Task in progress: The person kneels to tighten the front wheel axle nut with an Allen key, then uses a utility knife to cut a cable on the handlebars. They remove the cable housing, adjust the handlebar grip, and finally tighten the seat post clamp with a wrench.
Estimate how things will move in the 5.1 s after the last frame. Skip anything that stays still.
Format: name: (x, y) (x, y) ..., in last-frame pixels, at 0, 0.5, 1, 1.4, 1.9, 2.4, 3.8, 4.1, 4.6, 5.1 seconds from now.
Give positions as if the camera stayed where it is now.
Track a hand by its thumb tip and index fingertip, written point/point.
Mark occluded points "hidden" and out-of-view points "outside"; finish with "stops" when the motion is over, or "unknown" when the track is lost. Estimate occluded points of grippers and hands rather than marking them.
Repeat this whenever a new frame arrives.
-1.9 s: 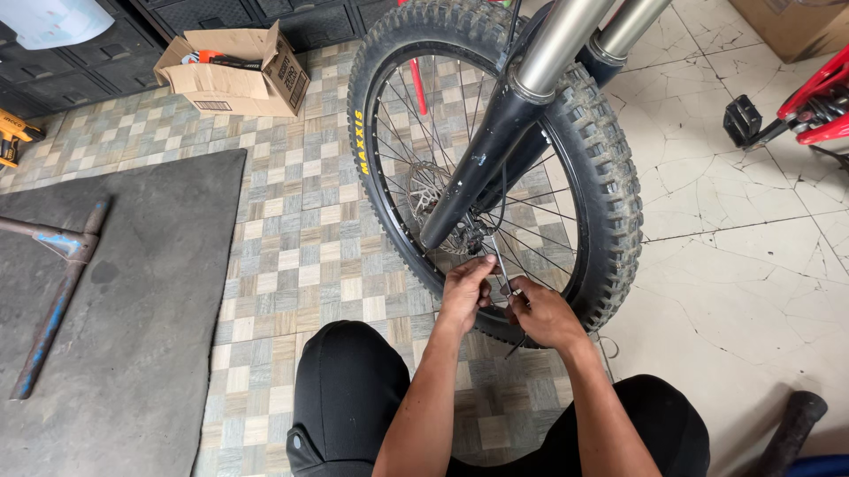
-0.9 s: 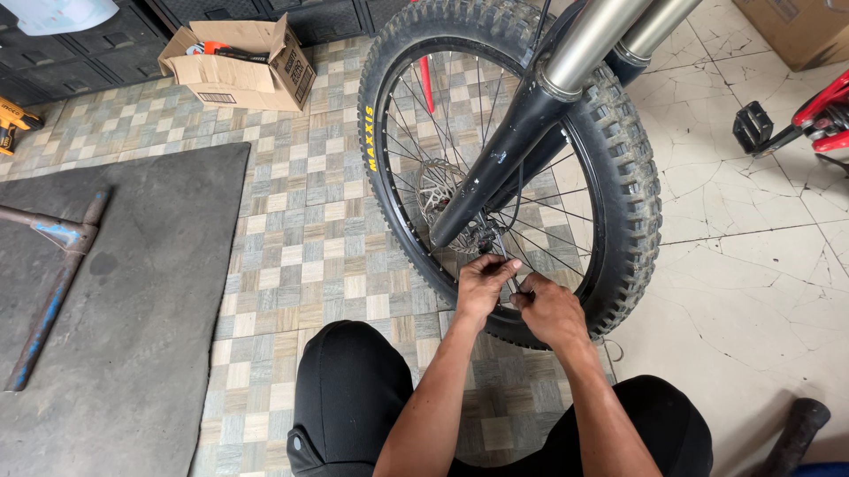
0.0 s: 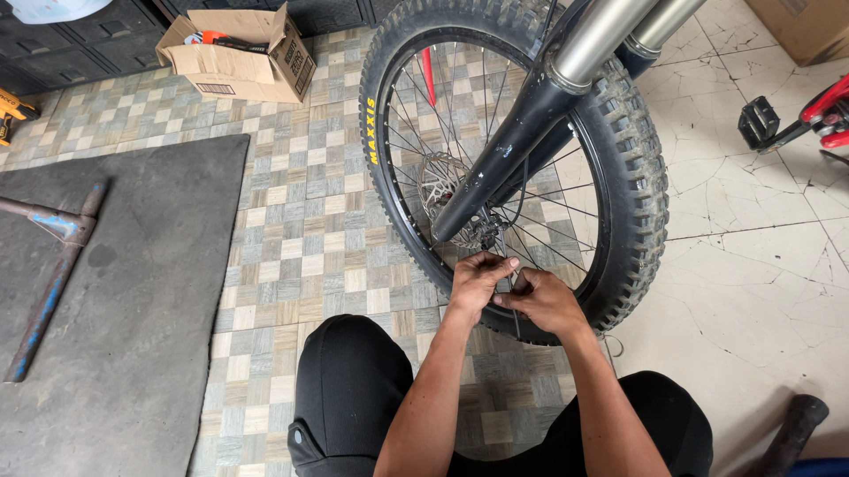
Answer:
long L-shaped Allen key: (512, 286) (510, 284) (507, 279) (508, 286) (508, 284) (505, 284) (502, 291) (538, 256) (500, 216) (498, 213)
black brake caliper: (488, 232) (488, 232) (488, 232) (488, 232) (488, 232) (488, 232) (488, 232) (471, 223) (484, 232) (483, 232)
left hand: (516, 259)/(509, 263) (477, 242)/(481, 250) (465, 234)/(462, 241) (465, 237)/(462, 242) (463, 236)/(460, 242) (466, 236)/(464, 242) (484, 233)/(486, 239) (483, 228)/(485, 237) (490, 232)/(494, 243) (510, 255)/(523, 256)
right hand: (499, 301)/(520, 302) (506, 294)/(512, 299) (508, 293)/(500, 294) (501, 300)/(517, 303) (503, 299)/(517, 293) (503, 289)/(498, 294) (500, 307)/(510, 301) (536, 275)/(526, 271) (486, 228)/(506, 226) (491, 224)/(506, 215)

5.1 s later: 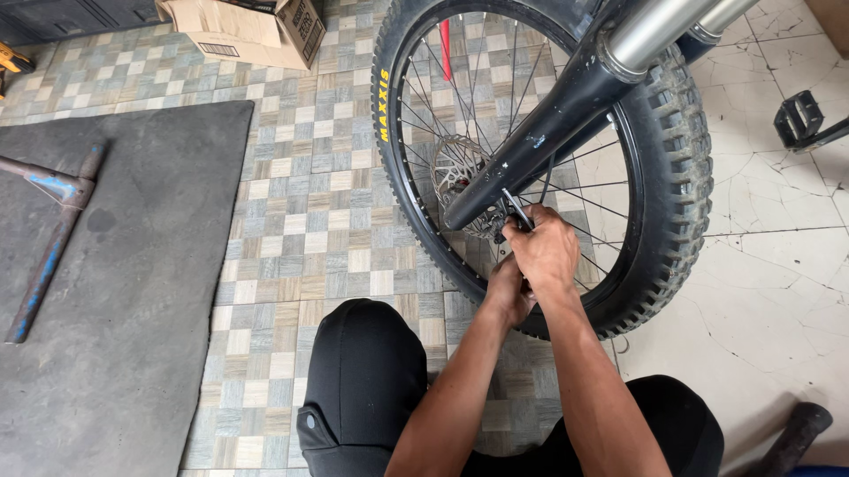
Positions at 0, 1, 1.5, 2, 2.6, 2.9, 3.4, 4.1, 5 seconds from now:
long L-shaped Allen key: (519, 212) (513, 218) (511, 216) (509, 221) (532, 253) (541, 280) (595, 296) (689, 274) (601, 239)
black brake caliper: (511, 231) (511, 237) (514, 234) (513, 236) (531, 268) (546, 306) (544, 311) (529, 251) (577, 240)
left hand: (526, 255)/(539, 257) (493, 229)/(509, 248) (494, 222)/(509, 252) (496, 233)/(512, 252) (509, 264)/(535, 279) (500, 275)/(544, 299) (569, 341)/(545, 336) (545, 253)/(530, 242) (584, 218)/(582, 227)
right hand: (511, 222)/(525, 214) (510, 226)/(525, 216) (514, 226)/(528, 219) (513, 232)/(528, 222) (531, 258)/(544, 247) (548, 292)/(551, 277) (589, 280)/(579, 274) (691, 253)/(676, 264) (586, 233)/(585, 227)

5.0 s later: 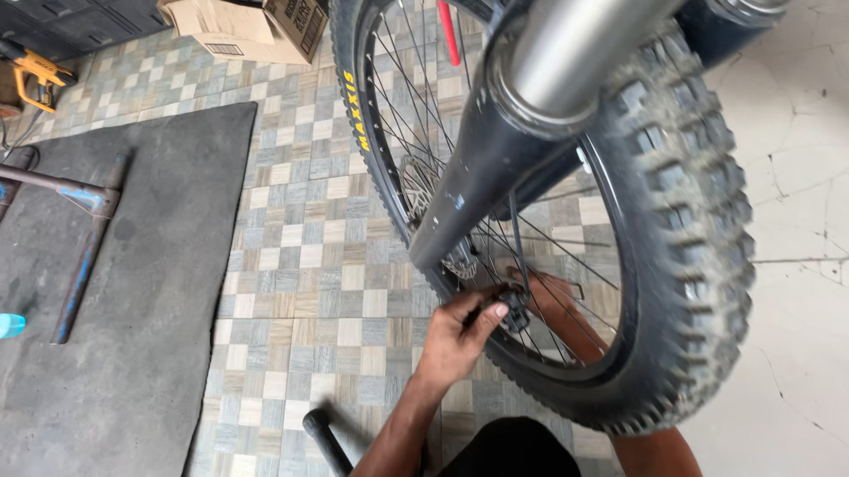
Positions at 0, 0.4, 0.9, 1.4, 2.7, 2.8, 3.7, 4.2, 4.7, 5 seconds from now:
long L-shaped Allen key: (564, 282) (572, 290) (615, 335) hidden (366, 412) (380, 373) (464, 308) (647, 70) outside hidden
black brake caliper: (512, 310) (514, 305) (511, 273) (511, 273) (511, 273) hidden hidden hidden hidden hidden
left hand: (502, 310)/(505, 312) (493, 320)/(502, 308) (464, 274)/(491, 274) (465, 383)/(485, 390) (409, 354)/(416, 378) (397, 354)/(402, 382) (424, 300)/(441, 327) outside/(601, 14) outside unknown
right hand: (544, 275)/(546, 264) (541, 274)/(542, 260) (554, 320)/(555, 302) (518, 412)/(515, 395) (336, 422)/(354, 426) (357, 386)/(364, 389) (458, 328)/(476, 297) (633, 87)/(641, 88) outside unknown

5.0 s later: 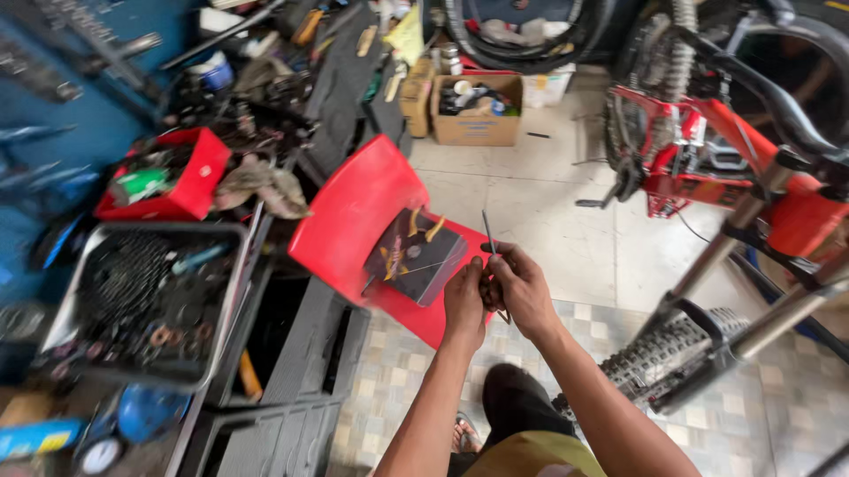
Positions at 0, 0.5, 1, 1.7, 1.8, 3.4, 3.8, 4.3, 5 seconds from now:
long L-shaped Allen key: (494, 258) (597, 131) (561, 3) outside outside hidden hidden hidden hidden
yellow folding hex key set: (306, 27) (306, 27) (306, 27) (306, 27) (306, 27) (306, 27) (306, 27) (306, 27) (360, 73)
left hand: (475, 260)/(488, 277) (563, 127)/(570, 135) (559, 33)/(564, 39) (353, 24)/(352, 26) (341, 33)/(338, 29) (420, 41)/(429, 53) (442, 44)/(439, 56) (417, 16)/(414, 24) (404, 4)/(401, 13)
right hand: (497, 258)/(488, 252) (597, 128)/(591, 124) (564, 11)/(562, 12) outside outside (371, 84)/(366, 90) (381, 81)/(376, 86) (366, 56)/(357, 60) (374, 66)/(365, 60)

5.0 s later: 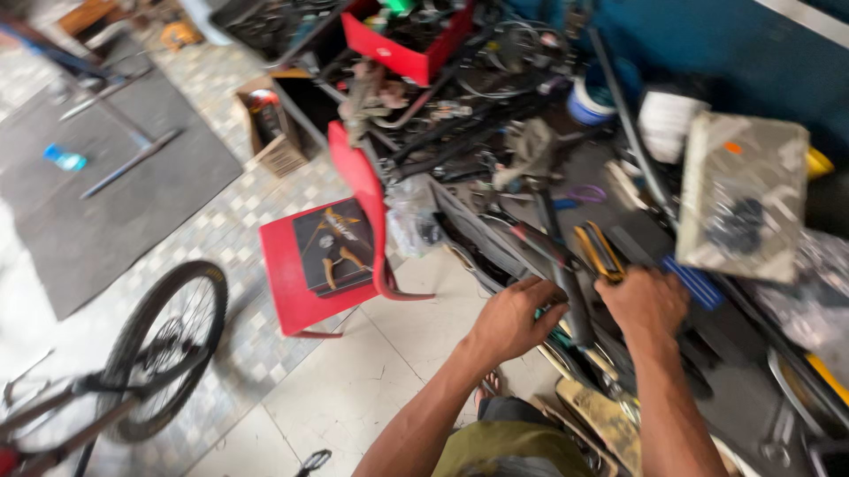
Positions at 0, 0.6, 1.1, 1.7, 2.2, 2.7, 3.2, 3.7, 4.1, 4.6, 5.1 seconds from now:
yellow folding hex key set: (600, 253) (497, 233) (211, 246) (168, 234) (140, 238) (154, 235) (149, 237) (173, 243) (206, 254) (189, 258) (190, 260)
left hand: (562, 310)/(559, 301) (462, 266)/(439, 208) (199, 245)/(207, 240) (129, 238)/(131, 240) (137, 225)/(115, 227) (144, 229)/(127, 242) (131, 228)/(110, 239) (142, 244)/(144, 248) (154, 270)/(156, 277) (149, 282)/(154, 286) (147, 282)/(154, 287)
right hand: (601, 280)/(633, 285) (502, 248)/(503, 213) (231, 254)/(218, 234) (174, 242)/(172, 245) (143, 231)/(148, 250) (131, 214)/(141, 246) (129, 212)/(144, 249) (155, 245)/(168, 253) (187, 248)/(191, 254) (174, 257)/(185, 259) (175, 258)/(186, 262)

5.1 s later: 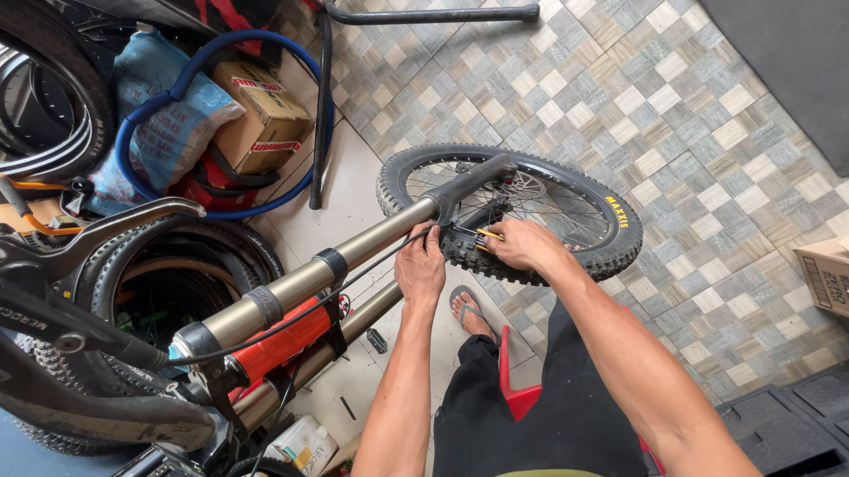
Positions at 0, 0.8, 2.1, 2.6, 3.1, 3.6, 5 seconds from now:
yellow folding hex key set: (492, 237) (507, 254) (486, 236) (515, 271) (511, 271) (501, 274) (497, 259)
left hand: (434, 227)/(432, 226) (434, 231)/(433, 227) (433, 233)/(426, 226) (502, 245)/(500, 225) (508, 282)/(514, 252) (490, 267)/(489, 248) (472, 244)/(482, 248)
right hand: (485, 239)/(487, 233) (487, 236)/(487, 245) (490, 246)/(490, 224) (551, 231)/(494, 232) (542, 232)/(491, 245) (514, 246)/(485, 244) (493, 254)/(497, 250)

